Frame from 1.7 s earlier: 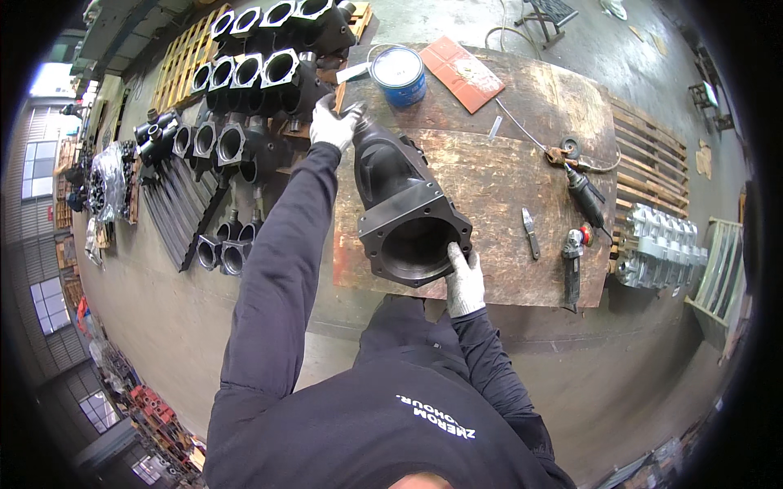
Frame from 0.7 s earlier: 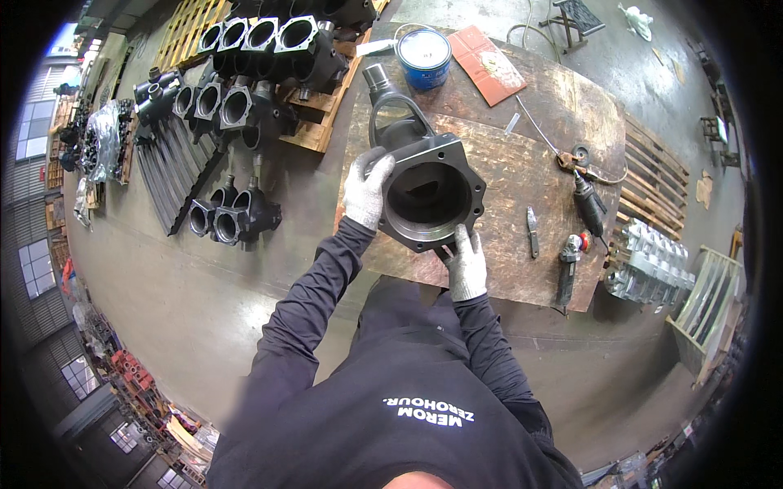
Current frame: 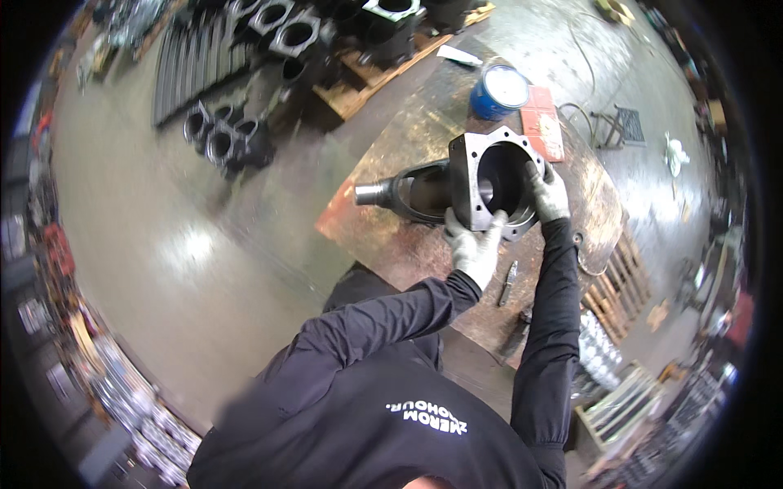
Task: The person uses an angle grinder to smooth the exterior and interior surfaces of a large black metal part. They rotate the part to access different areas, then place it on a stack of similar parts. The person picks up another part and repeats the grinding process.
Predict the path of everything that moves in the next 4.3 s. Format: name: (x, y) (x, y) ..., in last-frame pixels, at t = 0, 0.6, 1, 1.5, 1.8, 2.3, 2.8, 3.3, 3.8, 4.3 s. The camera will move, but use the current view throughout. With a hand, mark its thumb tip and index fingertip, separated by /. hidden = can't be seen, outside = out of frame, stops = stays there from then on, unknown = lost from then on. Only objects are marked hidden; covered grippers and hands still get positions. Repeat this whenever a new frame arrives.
large black flanged metal housing: (465, 187) (463, 228) (457, 199) stops
angle grinder with red brush head: (519, 328) (519, 328) (531, 314) (513, 310) (511, 319) (520, 322) (538, 275) (501, 237) stops
left hand: (499, 217)/(446, 210) (488, 252)/(489, 255) (475, 212)/(481, 225) (419, 307)/(405, 295) (426, 340)/(418, 320) (462, 382)/(471, 347) (494, 356)/(493, 317) (477, 317)/(478, 293) (470, 320)/(474, 300) (476, 316)/(475, 295)
right hand: (525, 166)/(525, 160) (487, 191)/(493, 148) (533, 314)/(547, 316) (509, 327)/(524, 329) (501, 329)/(512, 329) (481, 353)/(517, 341) (495, 307)/(559, 305) (457, 255)/(513, 252) (451, 259)/(514, 248) (443, 258)/(504, 250)

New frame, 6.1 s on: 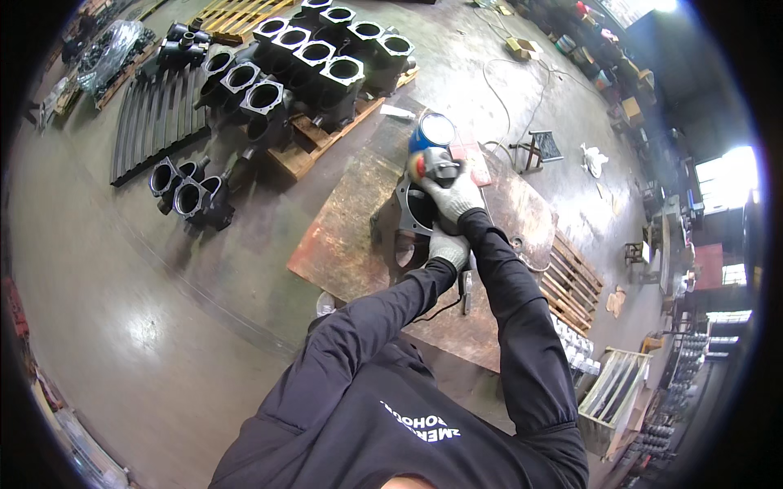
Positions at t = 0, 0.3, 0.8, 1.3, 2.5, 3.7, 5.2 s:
angle grinder with red brush head: (442, 183) (465, 181) (459, 186) (485, 211) (474, 235) (451, 252) (422, 205)
left hand: (459, 216)/(462, 208) (474, 225)/(473, 216) (473, 231)/(466, 216) (492, 257)/(484, 247) (473, 287)/(466, 275) (438, 305)/(434, 286) (435, 238)/(442, 231)
right hand: (426, 182)/(457, 162) (448, 177)/(482, 164) (442, 178)/(480, 165) (472, 199)/(504, 195) (462, 227)/(497, 227) (436, 245)/(476, 249) (413, 231)/(442, 184)

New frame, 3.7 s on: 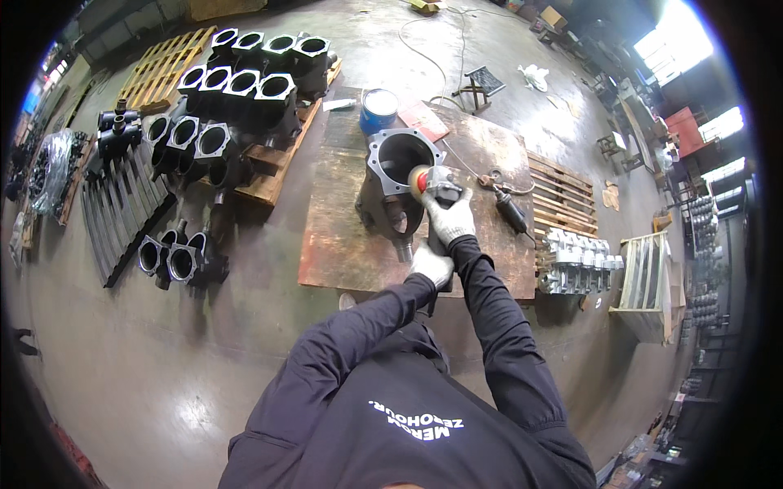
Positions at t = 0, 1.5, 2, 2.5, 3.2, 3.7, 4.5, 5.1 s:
angle grinder with red brush head: (439, 199) (395, 171) (392, 166) (401, 164) (404, 163) stops
left hand: (449, 252)/(437, 238) (420, 195)/(423, 188) (424, 213)/(421, 212) (420, 195)/(420, 182) (423, 193)/(422, 180) (433, 187)/(428, 180) (442, 182)/(434, 176) (439, 181)/(435, 176)
right hand: (423, 197)/(460, 187) (398, 195)/(405, 145) (398, 188)/(408, 144) (409, 186)/(416, 142) (413, 185)/(418, 143) (412, 183)/(420, 142) (416, 180)/(428, 135) (410, 182)/(420, 139)

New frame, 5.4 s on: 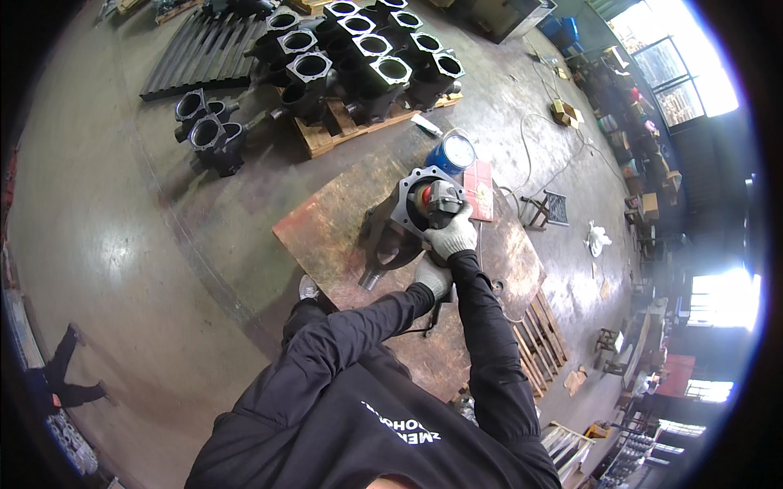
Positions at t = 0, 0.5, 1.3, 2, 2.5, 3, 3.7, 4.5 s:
angle grinder with red brush head: (442, 209) (441, 210) (449, 211) (450, 214) (447, 215) (442, 218) (445, 224) (448, 226)
left hand: (452, 253)/(452, 245) (455, 255)/(452, 247) (460, 266)/(457, 254) (456, 266)/(453, 260) (461, 272)/(456, 260) (446, 259)/(450, 251) (436, 263)/(442, 258) (439, 263)/(446, 260)
right hand: (429, 230)/(467, 205) (426, 232)/(465, 208) (435, 234)/(475, 212) (437, 234)/(473, 212) (432, 236)/(471, 214) (431, 238)/(472, 221) (418, 248)/(446, 248) (422, 247)/(445, 253)

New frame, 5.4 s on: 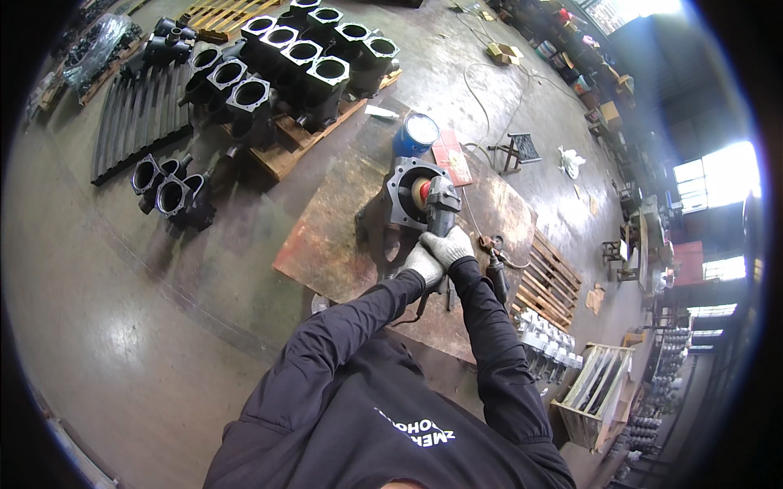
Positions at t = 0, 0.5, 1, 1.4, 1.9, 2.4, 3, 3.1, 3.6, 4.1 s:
angle grinder with red brush head: (439, 209) (436, 212) (441, 212) (446, 214) (435, 213) (445, 214) (434, 215) (434, 214) (440, 216) (420, 213)
left hand: (445, 259)/(444, 246) (442, 253)/(440, 248) (443, 246)/(451, 245) (448, 250)/(452, 247) (441, 255)/(439, 251) (448, 250)/(456, 247) (450, 256)/(448, 254) (450, 256)/(446, 253) (458, 261)/(452, 251) (440, 233)/(445, 230)

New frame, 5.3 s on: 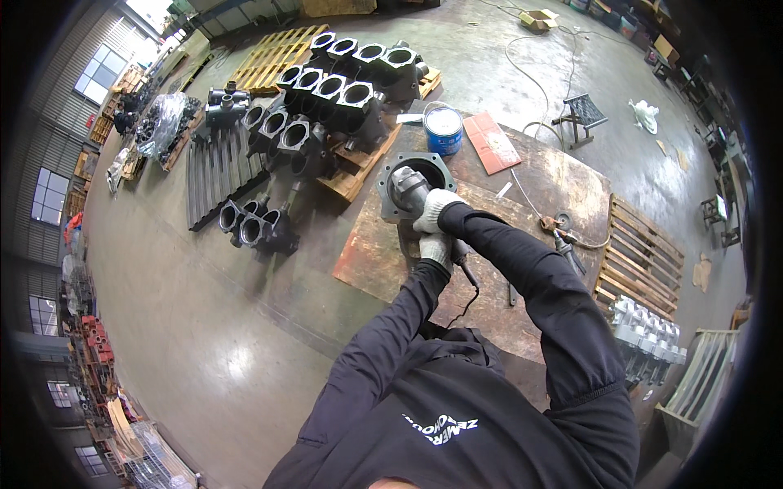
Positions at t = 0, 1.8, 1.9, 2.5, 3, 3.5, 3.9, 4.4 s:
angle grinder with red brush head: (416, 196) (420, 193) (421, 189) (420, 190) (424, 188) (422, 187) (420, 186) (427, 185)
left hand: (437, 218)/(446, 215) (440, 217)/(444, 211) (447, 213)/(450, 211) (445, 213)/(447, 212) (453, 221)/(454, 216) (453, 224)/(447, 215) (452, 218)/(448, 209) (456, 224)/(452, 214)

